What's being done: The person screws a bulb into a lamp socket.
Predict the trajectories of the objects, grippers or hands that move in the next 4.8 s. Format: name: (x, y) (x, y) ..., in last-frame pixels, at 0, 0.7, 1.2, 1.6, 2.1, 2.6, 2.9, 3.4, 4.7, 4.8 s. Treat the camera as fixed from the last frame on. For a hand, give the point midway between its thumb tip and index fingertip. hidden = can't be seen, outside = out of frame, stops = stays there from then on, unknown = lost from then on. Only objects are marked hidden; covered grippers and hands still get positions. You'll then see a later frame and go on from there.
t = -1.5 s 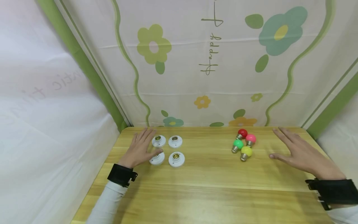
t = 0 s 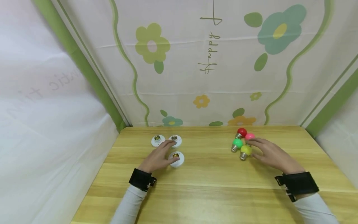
yellow light bulb: (246, 151) (245, 153) (243, 153) (243, 153) (244, 153) (243, 150) (241, 149) (237, 148) (221, 146) (219, 146)
white lamp socket: (177, 159) (176, 159) (176, 159) (176, 159) (176, 159) (178, 158) (179, 158) (185, 156) (199, 155) (201, 155)
left hand: (177, 152) (178, 160) (178, 161) (178, 161) (178, 161) (179, 161) (181, 161) (187, 158) (201, 157) (202, 157)
right hand: (250, 150) (248, 154) (247, 155) (246, 154) (246, 154) (245, 151) (242, 151) (237, 149) (221, 147) (219, 147)

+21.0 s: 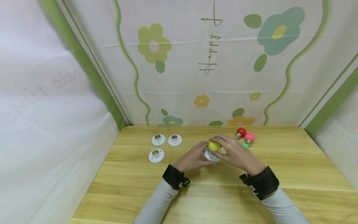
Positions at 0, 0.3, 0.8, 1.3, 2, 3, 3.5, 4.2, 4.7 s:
yellow light bulb: (214, 146) (218, 146) (224, 145) (228, 146) stops
white lamp socket: (212, 155) (216, 154) (223, 153) (226, 154) stops
left hand: (216, 155) (215, 155) (208, 155) (208, 155) (207, 156) (194, 151) (182, 150) (167, 149) (163, 152)
right hand: (212, 149) (216, 148) (223, 147) (226, 148) (228, 148) (237, 147) (246, 149) stops

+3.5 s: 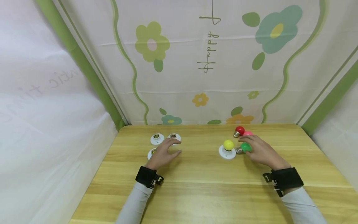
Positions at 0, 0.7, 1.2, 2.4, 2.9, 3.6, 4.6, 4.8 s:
white lamp socket: (153, 154) (153, 154) (157, 154) (157, 155) (159, 153) (165, 152) (179, 151) (182, 150)
green light bulb: (244, 148) (244, 148) (245, 149) (246, 149) (248, 146) (247, 140) (240, 137) (238, 137)
left hand: (181, 149) (166, 148) (162, 152) (160, 156) (161, 155) (167, 153) (182, 153) (184, 152)
right hand: (244, 148) (246, 148) (247, 149) (247, 150) (248, 147) (245, 141) (240, 138) (237, 138)

